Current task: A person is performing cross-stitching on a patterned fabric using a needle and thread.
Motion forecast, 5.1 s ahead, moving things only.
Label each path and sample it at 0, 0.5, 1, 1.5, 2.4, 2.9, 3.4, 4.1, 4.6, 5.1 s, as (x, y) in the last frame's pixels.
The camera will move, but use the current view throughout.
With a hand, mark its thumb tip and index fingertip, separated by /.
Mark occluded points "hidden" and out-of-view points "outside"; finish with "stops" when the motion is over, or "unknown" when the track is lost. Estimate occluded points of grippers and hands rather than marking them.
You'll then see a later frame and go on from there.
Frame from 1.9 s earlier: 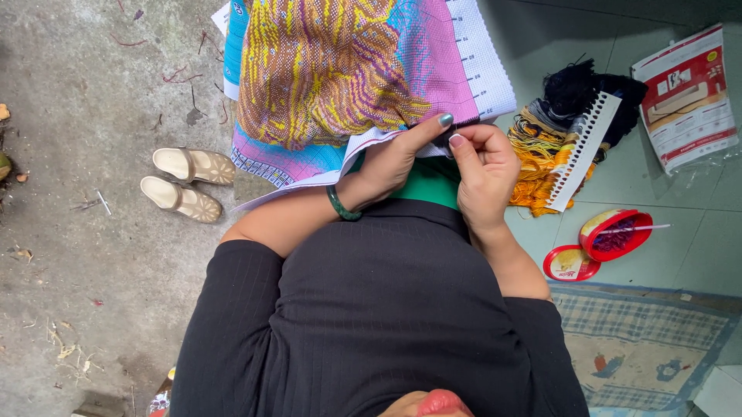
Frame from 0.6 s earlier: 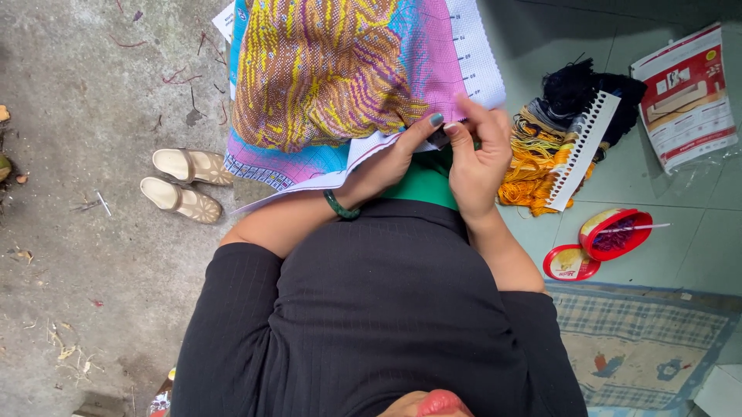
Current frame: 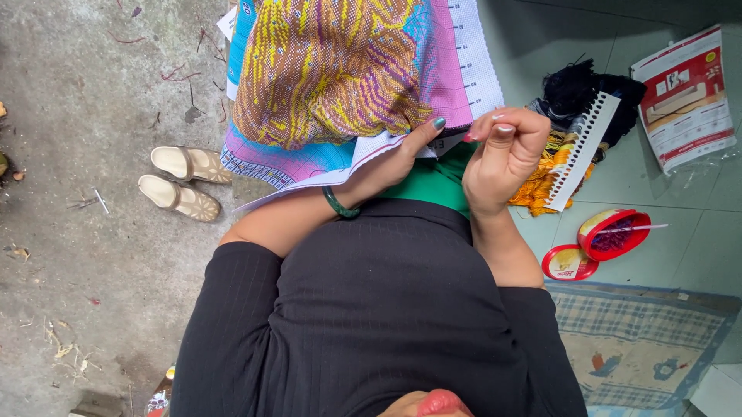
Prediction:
needle with black thread: (492, 120) (469, 137) (491, 133) (476, 139) (456, 131) (455, 131) (454, 130) (452, 130) (459, 120) (468, 109)
left hand: (435, 124)/(438, 142) (442, 125)/(450, 137) (438, 125)/(449, 130) (470, 122)/(461, 118) (454, 121)/(455, 110) (453, 130)/(452, 121) (438, 120)/(455, 121) (437, 123)/(455, 125) (432, 124)/(450, 123) (439, 131)/(449, 132)
right hand: (508, 118)/(496, 122) (484, 137)/(468, 141) (498, 137)/(495, 137) (485, 139)/(483, 140) (455, 137)/(459, 130) (458, 137)/(461, 129) (452, 135)/(455, 130) (450, 131)/(452, 137) (458, 122)/(483, 118) (476, 98)/(465, 112)

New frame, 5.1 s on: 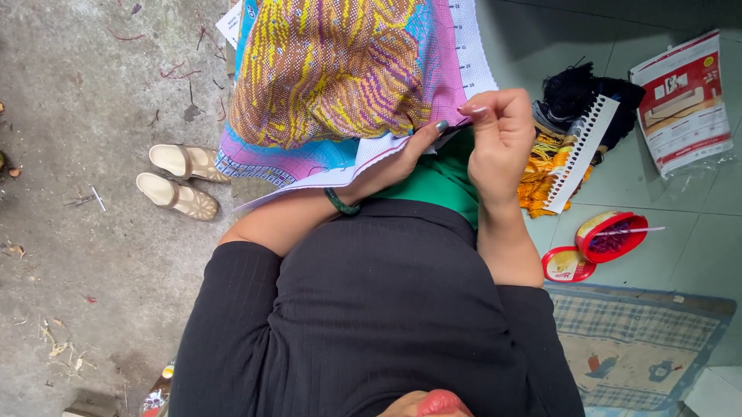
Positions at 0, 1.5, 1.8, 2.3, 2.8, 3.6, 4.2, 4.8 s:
needle with black thread: (467, 109) (467, 131) (459, 131) (455, 129) (456, 128) (451, 131) (444, 116) (504, 117)
left hand: (438, 131)/(449, 133) (480, 119)/(455, 124) (477, 122)/(451, 118) (473, 124)/(452, 118) (444, 120)/(460, 123) (481, 114)/(445, 119) (430, 119)/(450, 119) (438, 121)/(449, 133)
right hand: (476, 98)/(465, 113) (468, 134)/(467, 131) (456, 134)/(461, 130) (453, 133)/(458, 129) (455, 133)/(458, 130) (449, 130)/(452, 136) (445, 115)/(447, 107) (524, 114)/(503, 120)

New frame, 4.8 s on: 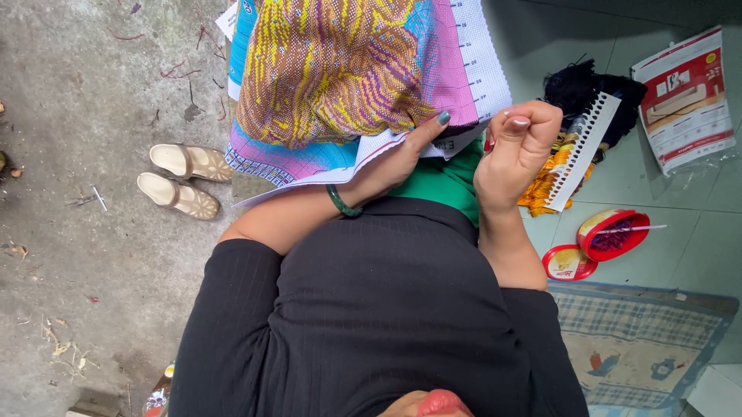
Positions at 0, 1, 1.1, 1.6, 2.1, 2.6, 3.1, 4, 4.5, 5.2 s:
needle with black thread: (508, 115) (470, 129) (465, 129) (460, 130) (462, 127) (458, 127) hidden hidden hidden (471, 129)
left hand: (440, 119)/(452, 131) (479, 119)/(463, 120) (475, 113)/(463, 115) (472, 123)/(465, 113) (444, 118)/(465, 116) (483, 110)/(450, 115) (484, 115)/(454, 109) (443, 121)/(444, 125) (465, 127)/(456, 135) (480, 122)/(458, 112)
right hand: (528, 111)/(507, 118) (467, 133)/(472, 127) (462, 135)/(467, 127) (461, 136)/(467, 125) (461, 133)/(464, 128) (455, 127)/(457, 132) (456, 122)/(475, 127) (507, 103)/(491, 116) (428, 153)/(427, 156) (471, 134)/(473, 128)

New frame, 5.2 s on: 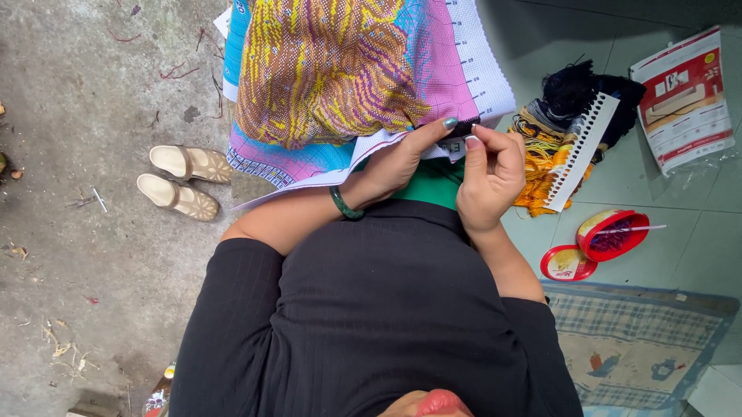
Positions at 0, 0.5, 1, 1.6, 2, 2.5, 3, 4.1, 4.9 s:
needle with black thread: (471, 131) (467, 133) (467, 132) (464, 128) (460, 130) (471, 124) (483, 116) (473, 135) (468, 136)
left hand: (479, 124)/(457, 115) (443, 121)/(460, 120) (444, 123)/(456, 127) (451, 116)/(469, 114) (490, 111)/(455, 111) (442, 122)/(459, 125) (445, 124)/(450, 123) (487, 126)/(466, 122) (445, 122)/(461, 123)
right hand: (471, 136)/(472, 130) (469, 138)/(469, 127) (468, 138)/(469, 128) (464, 134)/(463, 131) (460, 130)/(458, 135) (463, 119)/(491, 101) (498, 110)/(482, 118) (476, 137)/(475, 138) (474, 131)/(480, 134)

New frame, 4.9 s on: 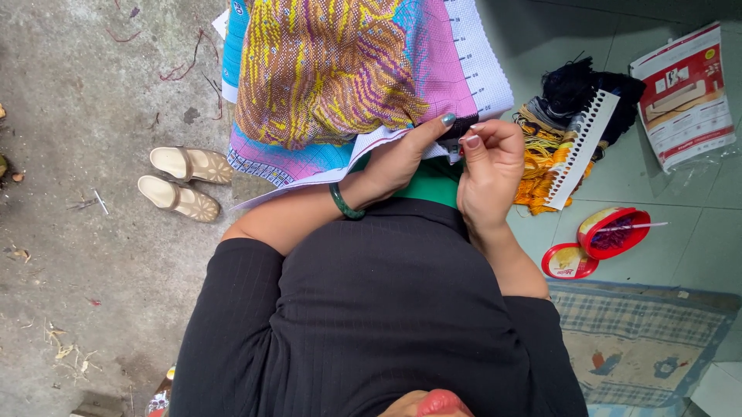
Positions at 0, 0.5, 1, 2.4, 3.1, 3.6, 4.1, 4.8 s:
patterned cross-stitch fabric: (363, 83) (361, 84) (362, 84) (365, 83) (363, 82) (361, 85) (354, 86) (344, 89)
needle with black thread: (467, 133) (467, 126) (467, 126) (464, 125) (462, 125) (475, 119) (490, 112) (467, 125)
left hand: (443, 119)/(459, 120) (441, 117)/(459, 114) (471, 123)/(453, 98) (448, 115)/(464, 114) (491, 107)/(453, 111) (445, 121)/(456, 116) (444, 135)/(458, 123) (437, 133)/(441, 152)
right hand: (473, 128)/(479, 132) (467, 131)/(471, 121) (469, 130)/(469, 119) (464, 127)/(465, 124) (460, 124)/(459, 130) (464, 115)/(470, 93) (505, 107)/(488, 117) (474, 118)/(468, 122)

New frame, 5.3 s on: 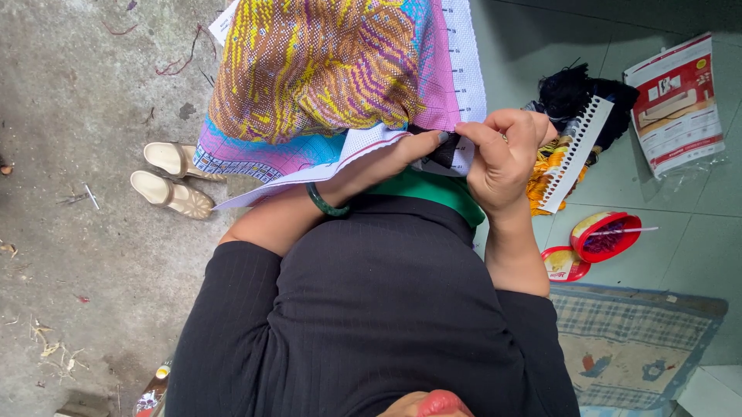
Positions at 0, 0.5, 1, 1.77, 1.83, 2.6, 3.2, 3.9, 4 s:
patterned cross-stitch fabric: (341, 87) (340, 88) (337, 88) (368, 90) (368, 89) (362, 82) (338, 73) (310, 87) (312, 89)
needle with black thread: (454, 131) (451, 133) (453, 134) (484, 121) (485, 119) (496, 107) (446, 103) (406, 111) (403, 112)
left hand: (434, 132)/(426, 160) (435, 139)/(430, 164) (435, 140)/(428, 161) (471, 128)/(483, 102) (473, 122)/(487, 98) (467, 111)/(483, 123) (427, 126)/(408, 124) (396, 124)/(368, 99) (386, 118)/(364, 108)
right hand: (476, 122)/(449, 124) (467, 124)/(449, 130) (476, 121)/(452, 129) (483, 127)/(483, 118) (484, 125)/(485, 116) (507, 99)/(500, 106) (454, 95)/(448, 104) (419, 102)/(411, 102) (416, 100)/(406, 98)

